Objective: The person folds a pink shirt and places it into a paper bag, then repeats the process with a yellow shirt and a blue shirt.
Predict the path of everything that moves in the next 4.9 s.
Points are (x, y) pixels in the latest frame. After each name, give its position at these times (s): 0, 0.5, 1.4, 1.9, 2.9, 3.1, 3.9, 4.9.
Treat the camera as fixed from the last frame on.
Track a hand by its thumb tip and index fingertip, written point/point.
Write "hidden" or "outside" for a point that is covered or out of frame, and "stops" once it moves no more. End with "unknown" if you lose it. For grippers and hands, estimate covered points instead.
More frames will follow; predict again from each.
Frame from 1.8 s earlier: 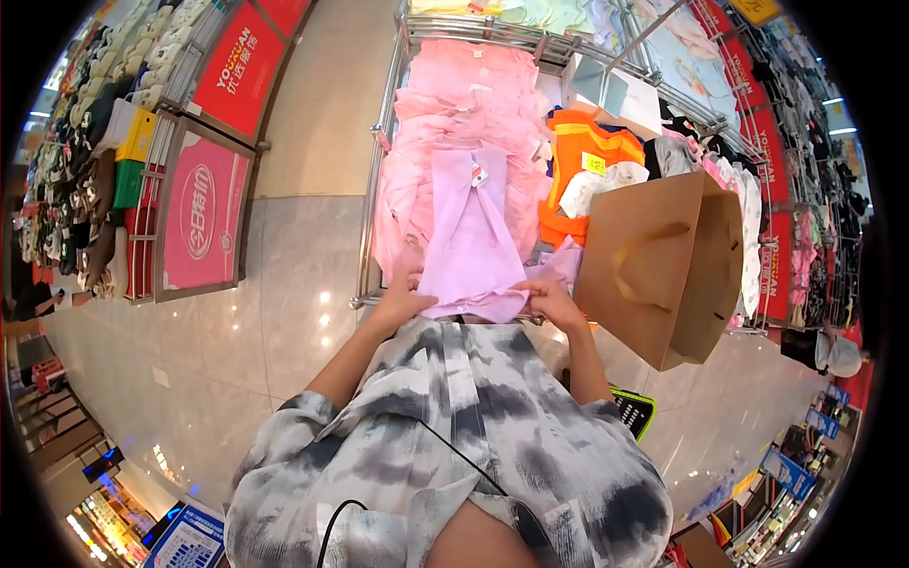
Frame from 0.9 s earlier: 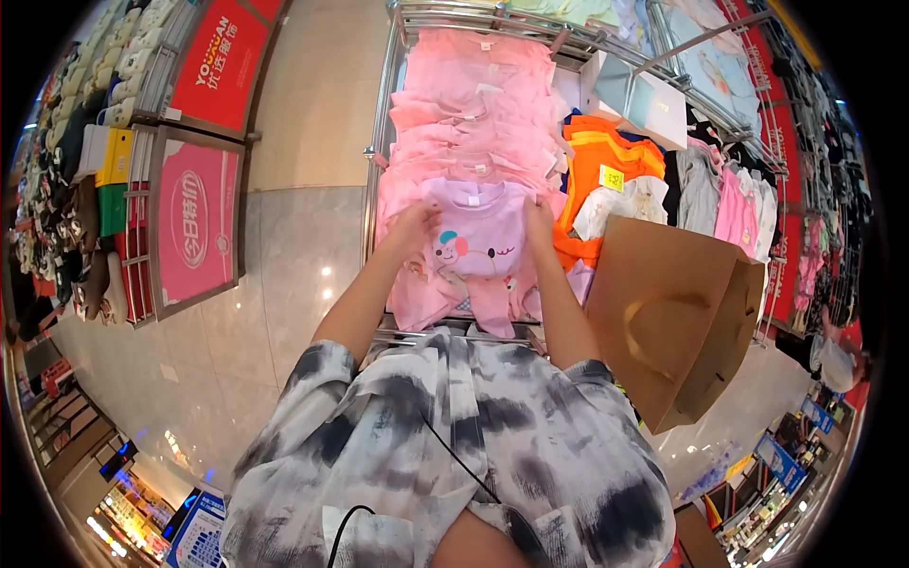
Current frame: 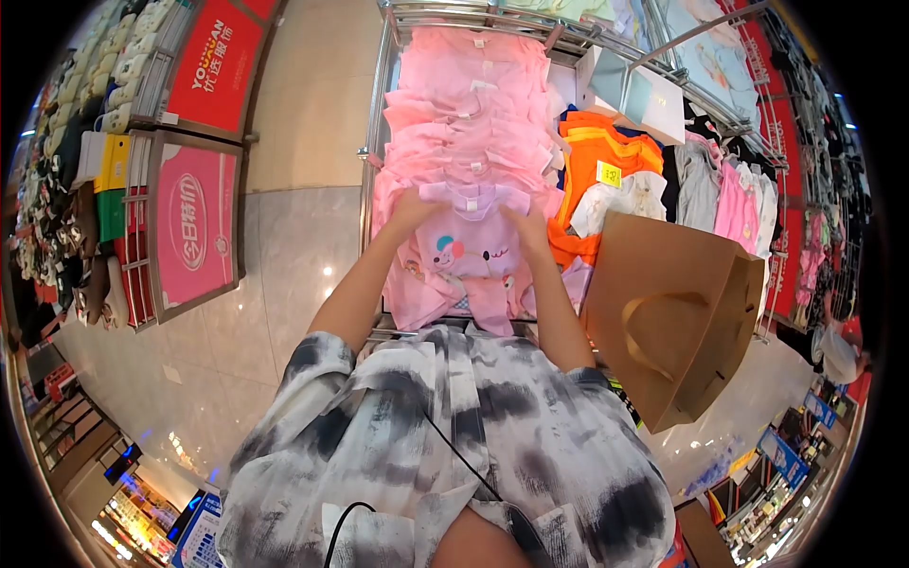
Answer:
lilac-pink printed shirt: (470, 230) (476, 216) (463, 242) (442, 237) (428, 229) (426, 231) (435, 246) (444, 268)
left hand: (449, 206)/(449, 197) (438, 247)/(445, 230) (491, 277)/(485, 244) (467, 267)/(458, 235) (446, 286)/(429, 258) (458, 295)/(447, 263) (450, 270)/(445, 259) (443, 259)/(421, 251)
right hand: (502, 207)/(507, 197) (525, 234)/(528, 221) (498, 237)/(507, 232) (450, 232)/(459, 238) (424, 226)/(428, 232) (418, 229)/(419, 237) (432, 233)/(429, 219) (457, 263)/(460, 254)

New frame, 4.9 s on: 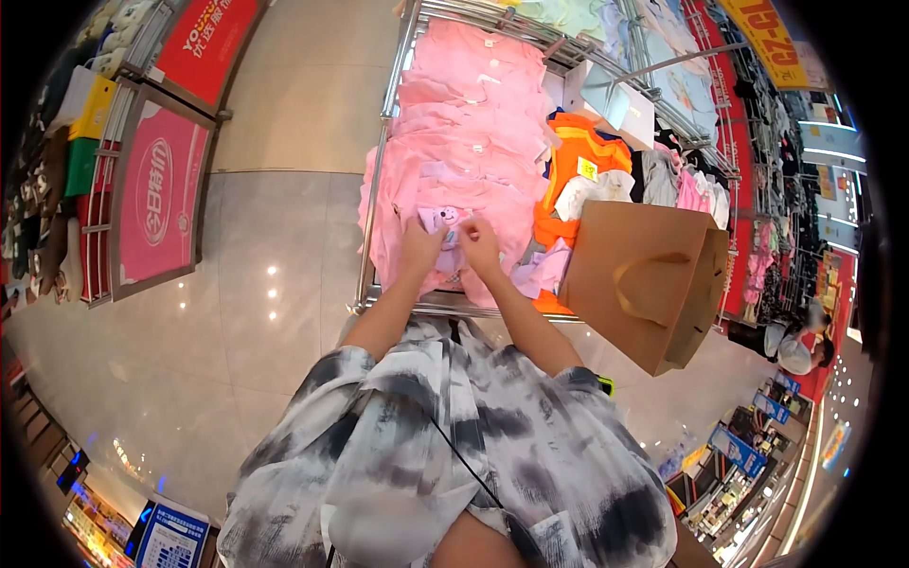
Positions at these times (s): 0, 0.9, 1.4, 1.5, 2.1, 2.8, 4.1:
lilac-pink printed shirt: (445, 237) (465, 243) (545, 383) (551, 407) (649, 439) (681, 332) (673, 329)
brown paper bag: (648, 281) (648, 281) (648, 281) (648, 281) (648, 281) (648, 281) (666, 281)
left hand: (446, 228)/(421, 221) (454, 237)/(462, 216) (550, 381)/(550, 356) (551, 410)/(555, 389) (641, 444)/(663, 417) (677, 315)/(704, 295) (675, 312)/(661, 321)
right hand: (458, 233)/(462, 224) (464, 249)/(475, 240) (567, 369)/(565, 360) (573, 392)/(572, 384) (652, 440)/(650, 420) (686, 331)/(696, 292) (703, 297)/(694, 310)

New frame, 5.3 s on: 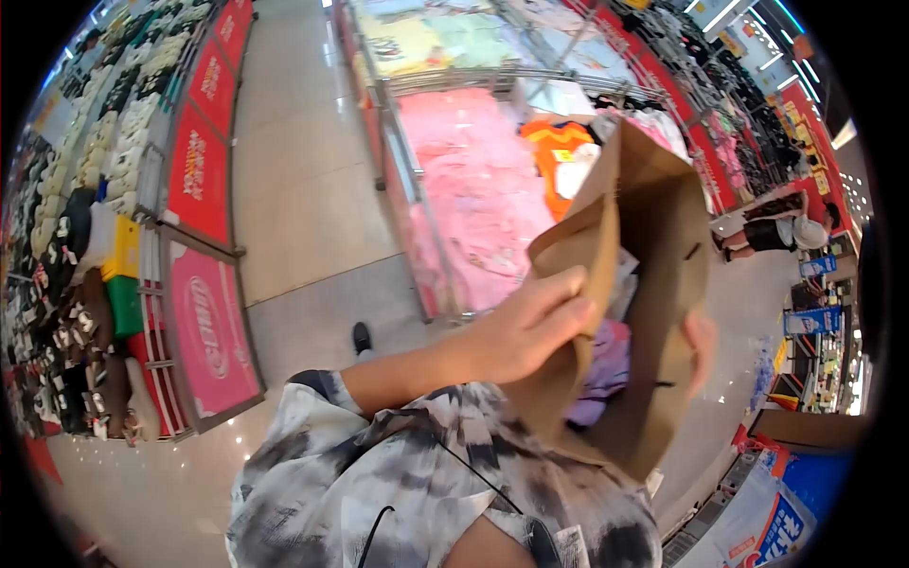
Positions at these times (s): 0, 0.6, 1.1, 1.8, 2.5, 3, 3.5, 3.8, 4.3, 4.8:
lilac-pink printed shirt: (602, 369) hidden hidden (433, 16) hidden hidden hidden hidden hidden hidden
brown paper bag: (614, 291) (453, 140) (483, 46) (463, 48) stops
yellow printed T-shirt: (403, 43) (403, 43) (403, 43) (403, 43) (405, 43) (397, 43) (396, 28) (407, 3) outside outside
left hand: (588, 306)/(576, 316) (347, 179)/(353, 110) (411, 41)/(431, 16) (387, 24)/(410, 20) (416, 22)/(425, 20) (408, 22)/(411, 22) (399, 6)/(402, 8) outside outside outside
right hand: (686, 329)/(681, 317) (522, 105)/(499, 98) (516, 22)/(512, 24) (484, 38)/(475, 46) (438, 47)/(449, 45) (427, 50)/(431, 52) (432, 34)/(435, 38) (452, 12)/(456, 14) outside outside/(515, 1)

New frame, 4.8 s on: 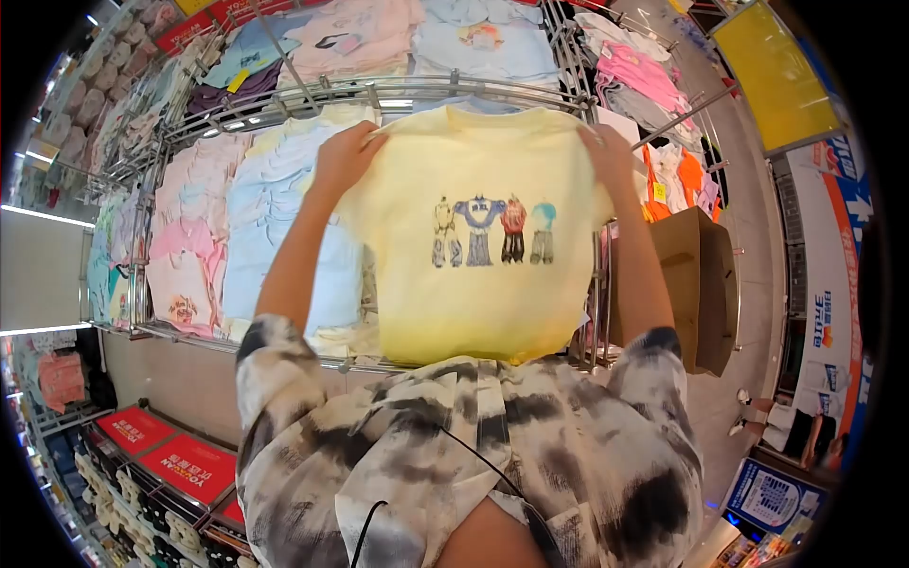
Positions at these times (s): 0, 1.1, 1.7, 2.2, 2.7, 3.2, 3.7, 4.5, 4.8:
yellow printed T-shirt: (486, 239) (477, 259) (472, 266) (473, 258) (471, 255) (470, 252) (490, 249) (475, 246) (478, 250)
left hand: (384, 143)/(373, 132) (414, 347)/(405, 332) (389, 358)/(375, 336) (377, 248)/(376, 249) (378, 221)/(380, 226) (362, 211)/(354, 204) (453, 197)/(445, 179) (473, 239)/(469, 212) (472, 258)/(472, 240)
right hand: (580, 133)/(588, 127) (540, 350)/(549, 338) (564, 348)/(568, 332) (572, 261)/(568, 257) (573, 230)/(574, 239) (577, 227)/(576, 230) (574, 229)/(576, 236) (482, 210)/(490, 177) (461, 225)/(458, 201)

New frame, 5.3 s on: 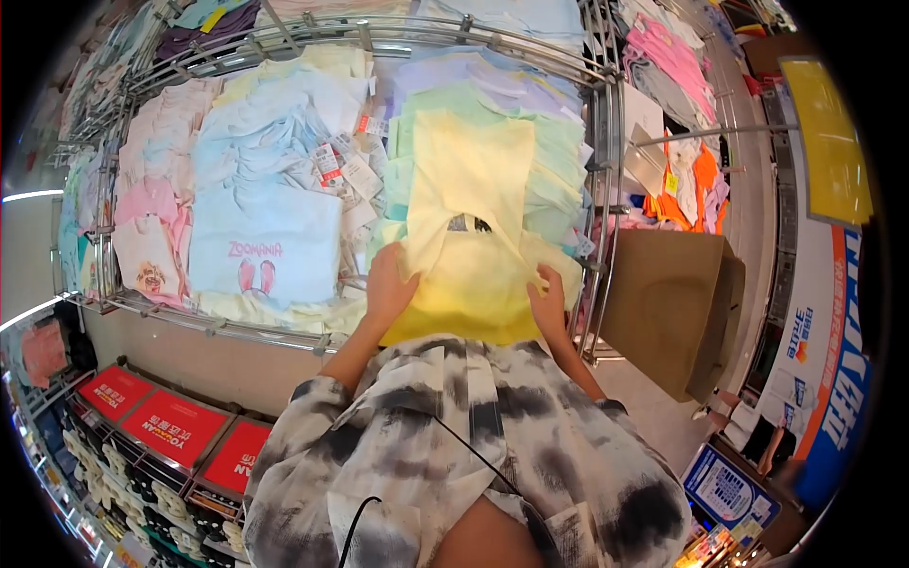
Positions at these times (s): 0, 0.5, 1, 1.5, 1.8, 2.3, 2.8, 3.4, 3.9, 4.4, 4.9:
yellow printed T-shirt: (469, 234) (468, 247) (468, 252) (461, 250) (465, 243) (464, 239) (466, 256) (477, 284) (482, 254) (477, 219) (473, 193)
left hand: (415, 274)/(398, 244) (392, 335)/(392, 318) (438, 340)/(437, 329) (436, 345)/(430, 334) (412, 329)/(395, 314) (419, 336)/(416, 319) (423, 339)/(428, 327) (430, 378)/(434, 368) (441, 307)/(440, 303) (428, 184)/(431, 183) (419, 140)/(424, 142)
right hand: (528, 286)/(540, 265) (535, 323)/(555, 302) (523, 344)/(532, 316) (463, 351)/(459, 335) (509, 318)/(520, 304) (485, 322)/(491, 314) (507, 323)/(521, 306) (533, 357)/(530, 332) (550, 296)/(531, 298) (535, 212)/(531, 214) (524, 150)/(517, 145)

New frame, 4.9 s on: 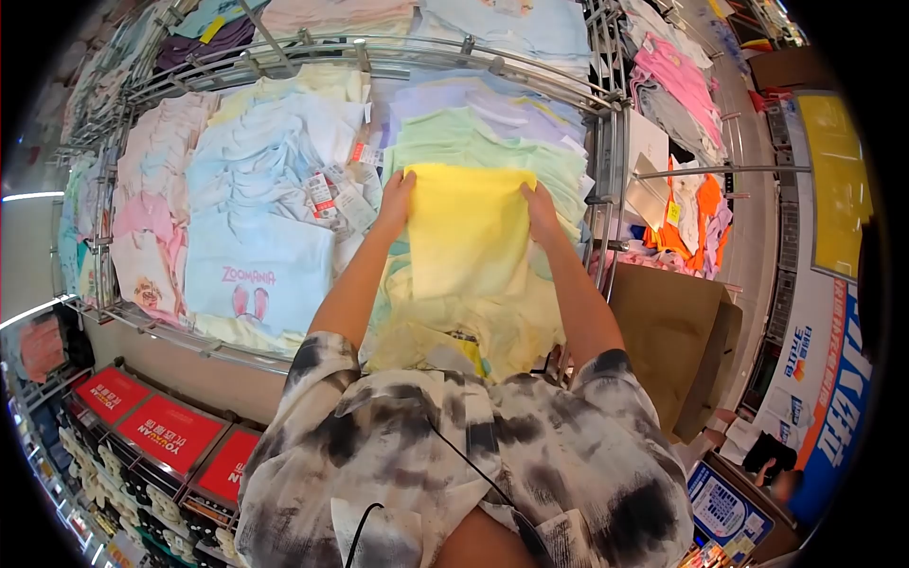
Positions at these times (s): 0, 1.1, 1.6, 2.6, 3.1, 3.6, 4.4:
yellow printed T-shirt: (467, 229) (469, 224) (472, 252) (462, 329) (460, 305) (465, 317) (464, 318)
left hand: (414, 173)/(419, 174) (427, 279)/(408, 276) (426, 282)/(421, 284) (416, 352)/(417, 349) (413, 291)/(405, 299) (466, 332)/(470, 307) (465, 347)/(472, 318)
right hand: (522, 184)/(515, 177) (510, 266)/(519, 265) (524, 280)/(532, 279) (514, 354)/(512, 345) (511, 287)/(516, 294) (467, 326)/(464, 301) (501, 337)/(519, 317)

